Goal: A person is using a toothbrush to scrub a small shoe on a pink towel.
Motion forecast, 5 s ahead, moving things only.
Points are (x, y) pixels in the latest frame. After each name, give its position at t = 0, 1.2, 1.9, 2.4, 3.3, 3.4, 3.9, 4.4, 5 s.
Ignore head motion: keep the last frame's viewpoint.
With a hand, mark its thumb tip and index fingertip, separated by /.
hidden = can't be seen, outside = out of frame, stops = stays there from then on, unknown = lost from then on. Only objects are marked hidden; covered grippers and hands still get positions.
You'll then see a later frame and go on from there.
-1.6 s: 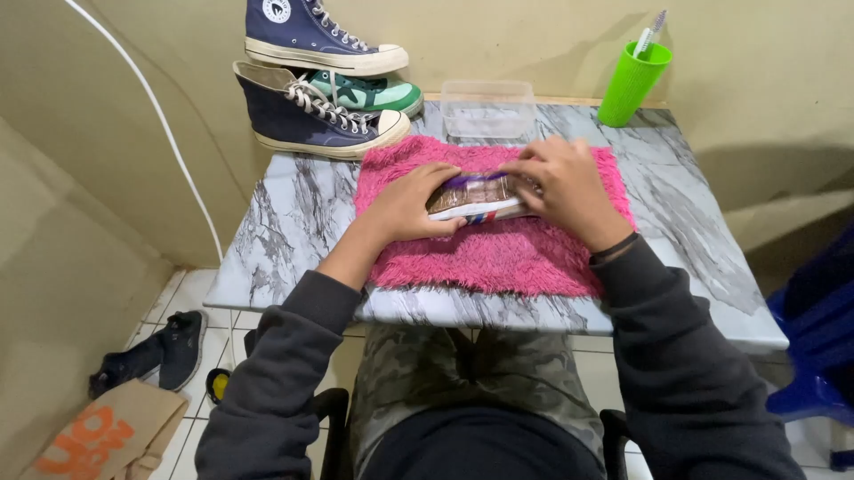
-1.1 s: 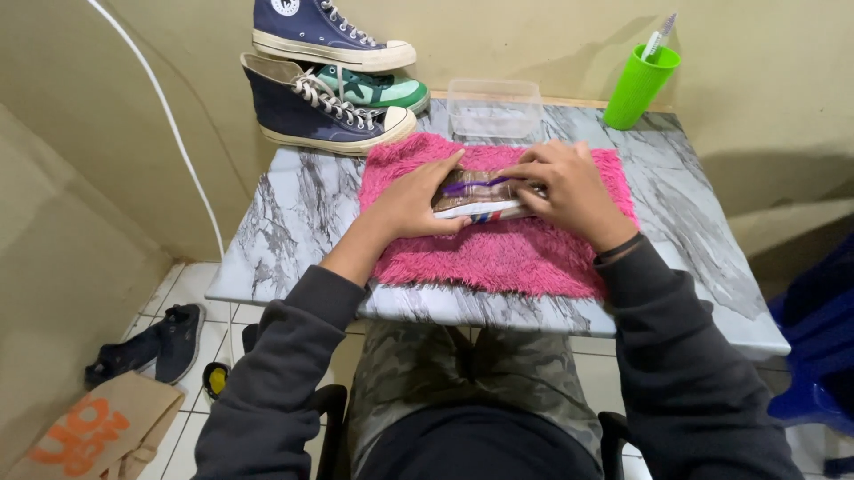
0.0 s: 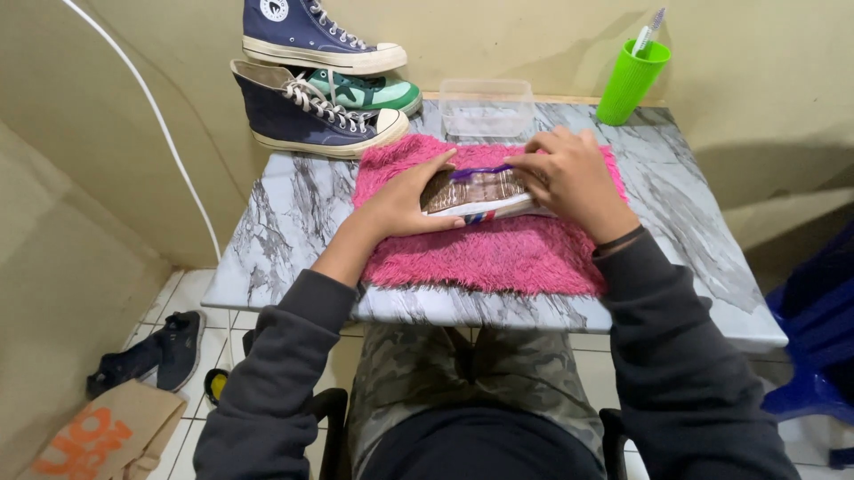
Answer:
purple toothbrush: (507, 168) (498, 179) (504, 172) (507, 169) (536, 161) (544, 157) (532, 175) stops
left hand: (456, 233)/(454, 152) (457, 234)/(453, 142) (456, 234)/(459, 161) (455, 234)/(459, 168) (458, 223)/(470, 183) (459, 222)/(471, 182) (464, 213)/(472, 178) (457, 203)/(470, 181) (460, 205)/(470, 181)
right hand: (515, 172)/(513, 167) (512, 188)/(505, 179) (514, 175)/(514, 167) (519, 175)/(518, 166) (544, 161)/(547, 158) (552, 155)/(555, 152) (540, 172)/(544, 167) (539, 169)/(542, 166) (536, 166)/(546, 171)

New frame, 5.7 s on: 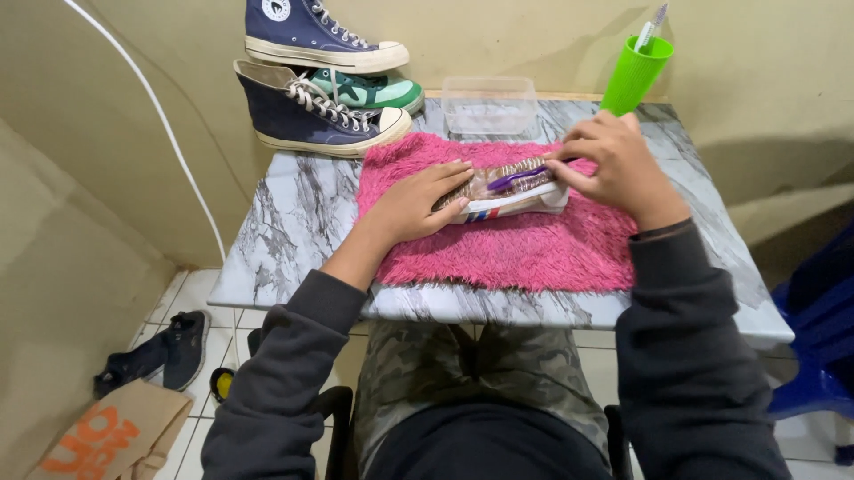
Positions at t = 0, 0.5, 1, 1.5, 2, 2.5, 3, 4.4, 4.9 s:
purple toothbrush: (543, 169) (541, 162) (546, 163) (551, 161) (541, 166) (542, 159) (557, 162) (526, 158) (527, 157)
right hand: (547, 166)/(557, 164) (551, 161)/(553, 155) (553, 165)/(559, 156) (557, 151)/(570, 155) (542, 158)/(557, 161) (543, 152)/(557, 151) (564, 148)/(580, 152) (536, 151)/(540, 153) (538, 155)/(539, 152)

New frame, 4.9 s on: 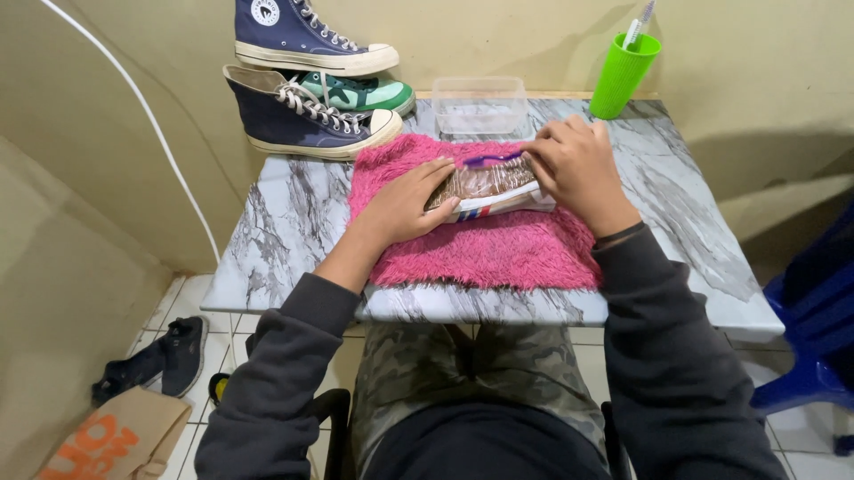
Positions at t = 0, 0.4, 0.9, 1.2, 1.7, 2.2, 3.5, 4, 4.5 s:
purple toothbrush: (516, 156) (518, 169) (526, 171) (525, 175) (524, 175) (540, 172) (530, 157) (536, 152) (541, 151)
right hand: (528, 154)/(528, 151) (526, 169)/(531, 162) (529, 167)/(544, 164) (529, 173)/(536, 166) (530, 172)/(538, 170) (546, 169)/(560, 164) (526, 150)/(544, 146) (531, 145)/(548, 144) (537, 147)/(554, 144)

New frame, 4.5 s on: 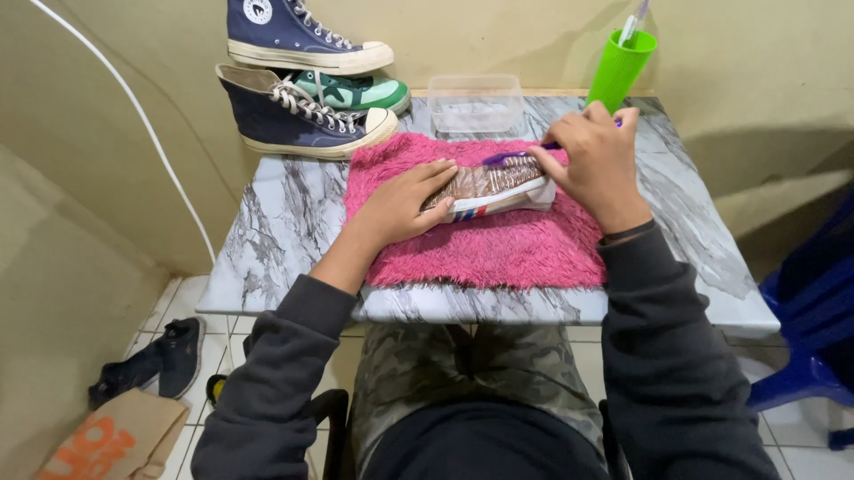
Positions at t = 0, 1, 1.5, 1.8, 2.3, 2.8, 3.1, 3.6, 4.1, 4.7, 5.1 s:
purple toothbrush: (538, 151) (525, 160) (523, 157) (529, 159) (530, 160) (563, 154) (543, 167) (563, 163) (586, 147) (575, 157) (578, 144)
right hand: (534, 147)/(551, 143) (528, 157)/(539, 153) (524, 155)/(534, 154) (533, 159)/(543, 155) (526, 159)/(541, 159) (569, 145)/(586, 148) (544, 158)/(562, 162) (566, 156)/(580, 157) (587, 139)/(605, 150) (577, 148)/(587, 157) (578, 137)/(596, 143)

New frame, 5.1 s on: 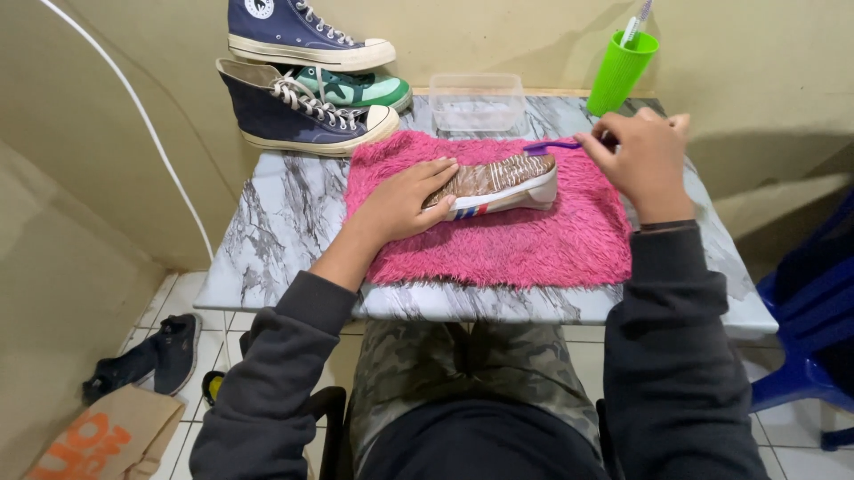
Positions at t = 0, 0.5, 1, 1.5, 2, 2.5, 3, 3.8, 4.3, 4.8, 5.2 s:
purple toothbrush: (578, 144) (545, 158) (550, 148) (564, 147) (546, 150) (540, 156) (537, 156) (519, 167) (516, 163) (510, 174) (551, 148)
right hand: (578, 137)/(596, 143) (544, 148)/(563, 152) (550, 139)/(570, 139) (566, 134)/(586, 138) (548, 140)/(565, 140) (539, 148)/(560, 147) (539, 144)/(555, 148) (523, 161)/(531, 156) (526, 162)/(529, 160) (521, 185)/(514, 180) (562, 150)/(552, 149)

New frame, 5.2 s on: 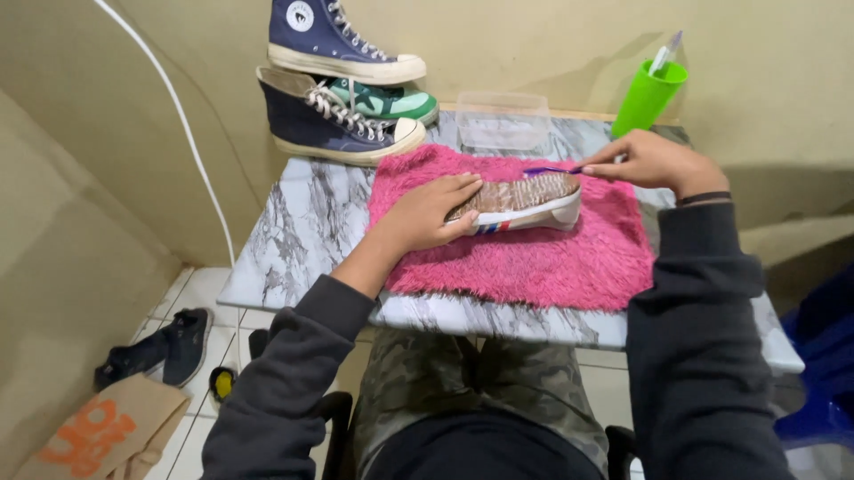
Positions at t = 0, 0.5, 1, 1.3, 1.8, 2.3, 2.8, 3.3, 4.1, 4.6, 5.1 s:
purple toothbrush: (578, 169) (559, 178) (557, 154) (547, 186) (544, 194) (555, 172) (569, 172) (559, 183) (559, 188) (565, 186) (569, 180)
small white shoe with brown sole: (504, 204) (505, 204) (500, 184) (495, 193) stops
left hand: (477, 215)/(482, 182) (482, 236)/(485, 180) (477, 223)/(479, 151) (475, 227)/(478, 170) (476, 234)/(483, 175) (475, 227)/(485, 179) (476, 224)/(485, 176) (471, 230)/(486, 177) stops
right hand: (589, 172)/(579, 170) (566, 181)/(555, 174) (568, 162)/(557, 150) (556, 186)/(548, 179) (552, 193)/(544, 189) (557, 177)/(556, 171) (577, 180)/(568, 172) (569, 187)/(560, 178) (571, 189)/(561, 180) (579, 187)/(569, 179) (577, 179)/(574, 175)

